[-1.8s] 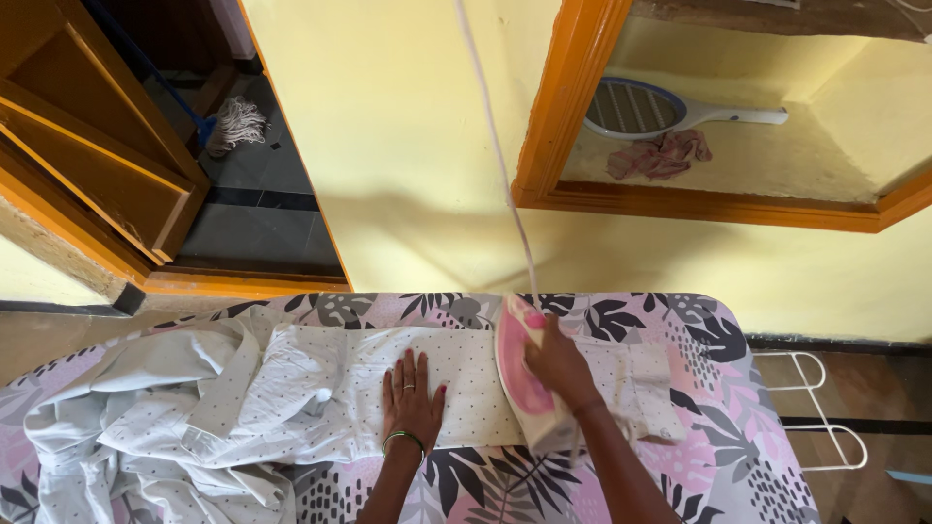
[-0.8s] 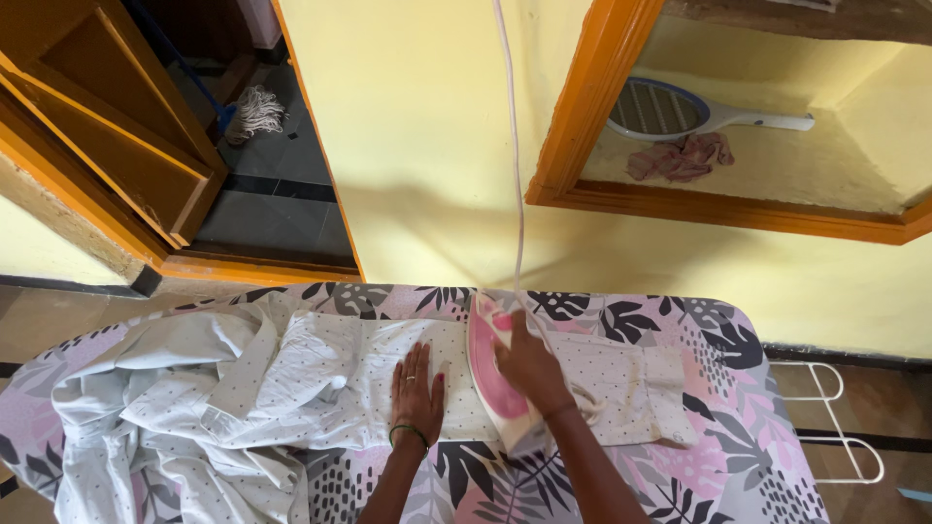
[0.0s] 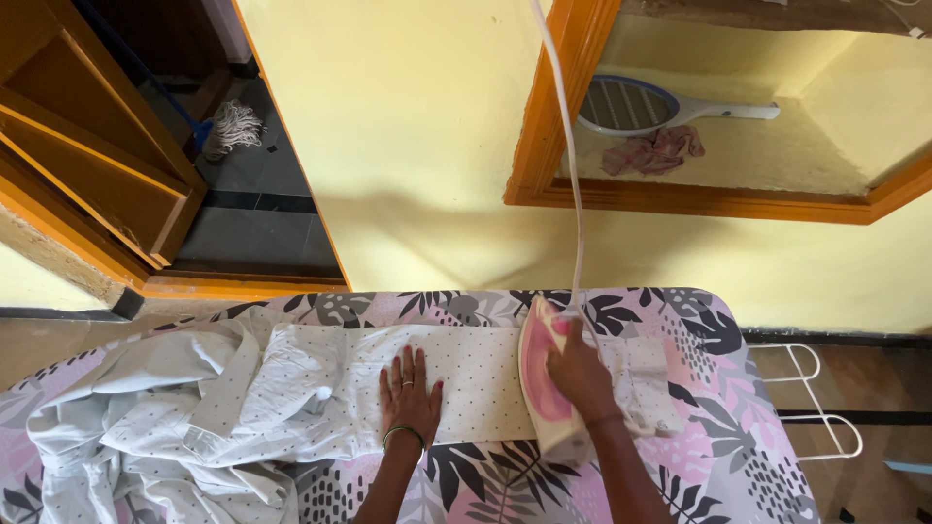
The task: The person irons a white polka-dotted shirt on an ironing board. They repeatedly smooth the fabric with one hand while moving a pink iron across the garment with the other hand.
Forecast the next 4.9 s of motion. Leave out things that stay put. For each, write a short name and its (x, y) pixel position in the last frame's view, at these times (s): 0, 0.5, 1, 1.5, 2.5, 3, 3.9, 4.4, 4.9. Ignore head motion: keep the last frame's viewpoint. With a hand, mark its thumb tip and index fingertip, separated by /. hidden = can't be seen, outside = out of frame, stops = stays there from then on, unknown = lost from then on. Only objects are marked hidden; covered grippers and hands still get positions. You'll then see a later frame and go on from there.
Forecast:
pink and white corded iron: (553, 378) (574, 398) (576, 425) (586, 364) (533, 381) (490, 377) (416, 367) (496, 451) (508, 371)
left hand: (440, 383)/(418, 348) (441, 379)/(416, 345) (438, 378)/(414, 344) (439, 379)/(415, 344) (426, 373)/(405, 337) (412, 370)/(390, 339) (377, 368)/(360, 339) (407, 369)/(384, 338) (427, 377)/(405, 342)
right hand: (551, 349)/(566, 326) (574, 374)/(592, 349) (575, 406)/(591, 379) (587, 332)/(605, 314) (528, 353)/(539, 333) (476, 348)/(490, 326) (401, 338)/(416, 301) (487, 443)/(507, 395) (501, 335)/(518, 317)

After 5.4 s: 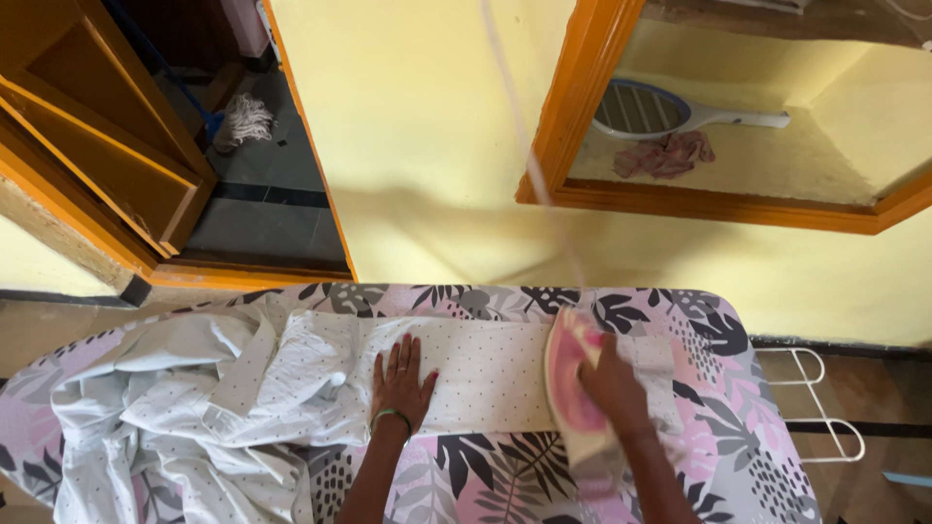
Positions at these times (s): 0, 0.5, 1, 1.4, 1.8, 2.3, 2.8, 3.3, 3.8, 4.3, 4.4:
pink and white corded iron: (581, 393) (611, 438) (607, 364) (605, 427) (594, 352) (578, 430) (546, 357) (537, 406) (501, 415) (448, 364) (448, 366)
left hand: (434, 371)/(413, 336) (434, 371)/(413, 335) (432, 372)/(412, 336) (433, 371)/(412, 336) (432, 369)/(413, 335) (431, 369)/(410, 335) (430, 368)/(404, 335) (423, 367)/(404, 335) (409, 361)/(399, 332) (400, 357)/(388, 328) (400, 357)/(388, 328)
right hand: (581, 359)/(600, 336) (609, 412)/(633, 386) (612, 329)/(631, 313) (604, 403)/(627, 374) (594, 318)/(618, 298) (572, 412)/(592, 382) (538, 327)/(551, 307) (530, 380)/(545, 349) (495, 397)/(503, 364) (437, 340)/(455, 307) (438, 343)/(457, 310)

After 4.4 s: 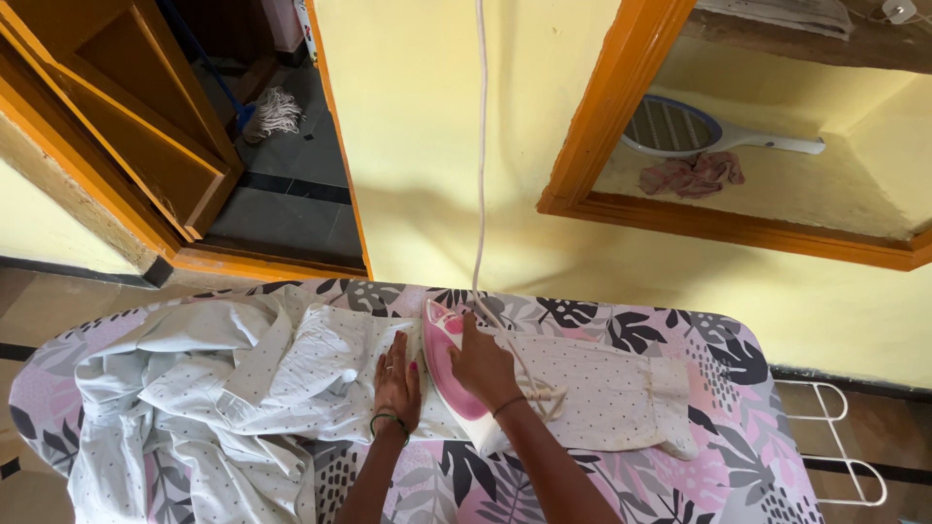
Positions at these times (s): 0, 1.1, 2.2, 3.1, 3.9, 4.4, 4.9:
pink and white corded iron: (460, 376) (568, 447) (626, 394) (590, 374) (536, 358) (497, 435) (451, 371)
left hand: (412, 363)/(402, 333) (459, 380)/(442, 342) (459, 379)/(437, 340) (455, 374)/(428, 340) (438, 374)/(421, 338) (420, 367)/(401, 338) (393, 365)/(381, 338)
right hand: (452, 352)/(472, 320) (566, 426)/(590, 404) (632, 360)/(658, 351) (591, 344)/(614, 329) (528, 323)/(550, 304) (489, 414)/(513, 377) (441, 346)/(456, 322)

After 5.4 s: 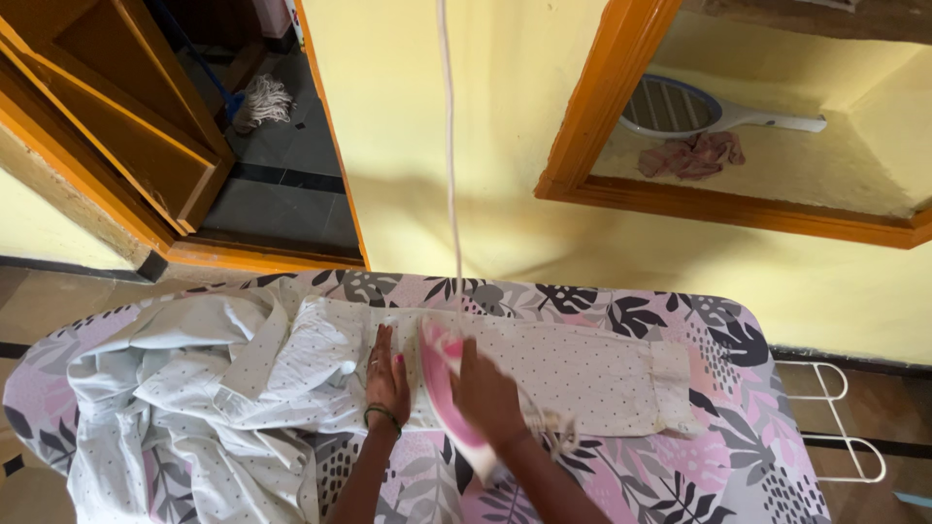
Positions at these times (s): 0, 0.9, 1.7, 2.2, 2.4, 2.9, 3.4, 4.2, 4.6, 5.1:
pink and white corded iron: (459, 396) (546, 357) (600, 362) (626, 443) (631, 399) (619, 421) (601, 357) (560, 350) (547, 427) (516, 370)
left hand: (399, 352)/(386, 325) (433, 363)/(410, 329) (480, 373)/(463, 334) (480, 376)/(460, 336) (478, 376)/(458, 335) (476, 374)/(456, 335) (475, 371)/(453, 334) (465, 375)/(444, 334) (442, 370)/(420, 332) (408, 359)/(394, 330)
right hand: (451, 372)/(473, 338) (542, 327)/(564, 314) (602, 328)/(631, 313) (628, 420)/(657, 407) (639, 367)/(666, 357) (623, 395)/(651, 380) (604, 326)/(628, 312) (557, 321)/(580, 308) (540, 404)/(564, 380) (506, 327)/(517, 320)

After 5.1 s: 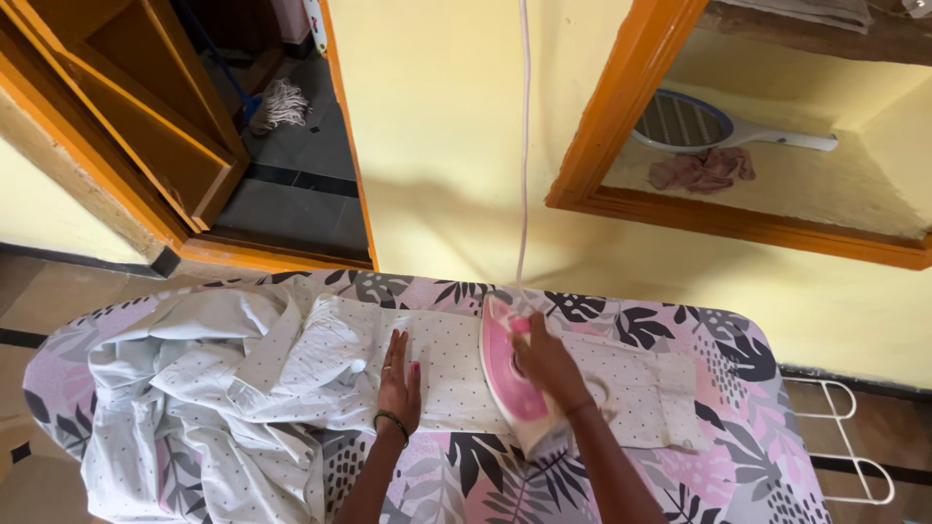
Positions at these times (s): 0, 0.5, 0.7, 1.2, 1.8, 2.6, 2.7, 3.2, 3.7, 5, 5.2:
pink and white corded iron: (521, 376) (482, 396) (461, 371) (486, 415) (604, 438) (648, 489) stops
white polka-dotted shirt: (326, 374) (326, 374) (326, 374) (326, 374) (326, 374) (325, 369) (326, 371) (370, 356) (397, 366) (417, 374) (412, 375)
left hand: (415, 361)/(402, 332) (404, 360)/(394, 332) (403, 363)/(393, 334) (428, 365)/(410, 336) (448, 376)/(425, 339) (469, 436)/(486, 414) (465, 438)/(481, 416) (547, 414)/(555, 404) (483, 324)/(473, 299) (468, 336)/(466, 303) (448, 337)/(434, 312)
right hand: (513, 332)/(524, 326) (467, 360)/(475, 341) (447, 329)/(458, 310) (476, 384)/(485, 362) (603, 404)/(611, 387) (653, 367)/(693, 343) (639, 369)/(677, 349) (720, 340)/(737, 343) (741, 360)/(781, 328) (465, 426)/(460, 400) (454, 428)/(445, 411)

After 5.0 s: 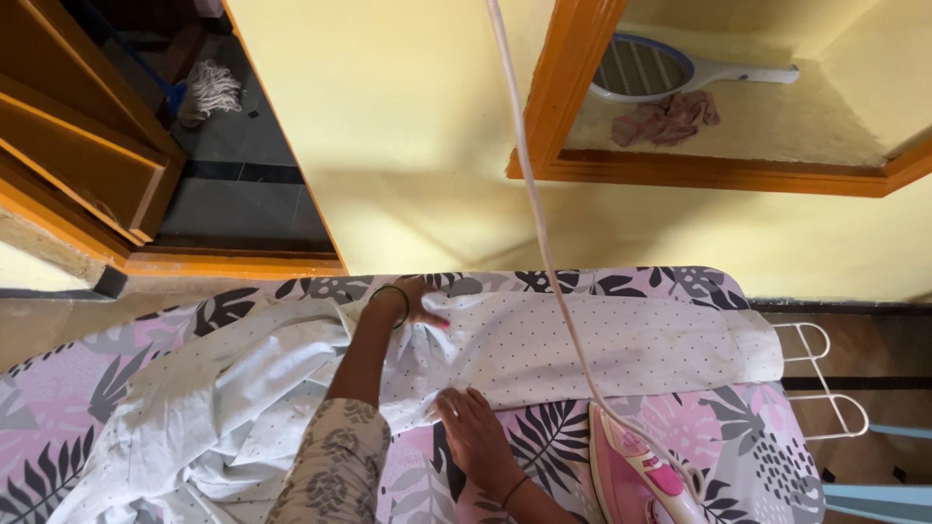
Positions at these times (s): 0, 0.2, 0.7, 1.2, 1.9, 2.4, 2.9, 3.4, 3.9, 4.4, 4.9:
pink and white corded iron: (641, 477) (641, 477) (641, 477) (643, 476) (573, 427) (626, 361) (655, 340) (536, 346) (487, 413) (457, 368) (452, 378)
white polka-dotted shirt: (390, 381) (387, 381) (371, 388) (362, 395) (355, 392) (352, 396) (347, 394) (350, 396) (315, 410) (336, 398) (336, 398)
left hand: (442, 329)/(437, 294) (422, 332)/(404, 307) (400, 324)/(383, 321) (388, 339)/(377, 326) (377, 339)/(360, 317) (459, 421)/(471, 368) (584, 387)/(587, 366) (591, 437)/(598, 417) (402, 327)/(371, 318) (399, 331)/(394, 305) (391, 366)/(374, 324)
right hand: (449, 426)/(440, 401) (438, 429)/(427, 413) (443, 472)/(439, 446) (646, 484)/(664, 441) (576, 423)/(583, 372) (621, 346)/(630, 298) (643, 324)/(650, 275) (538, 332)/(529, 290) (477, 400)/(485, 364) (446, 345)/(461, 317) (437, 358)/(451, 336)

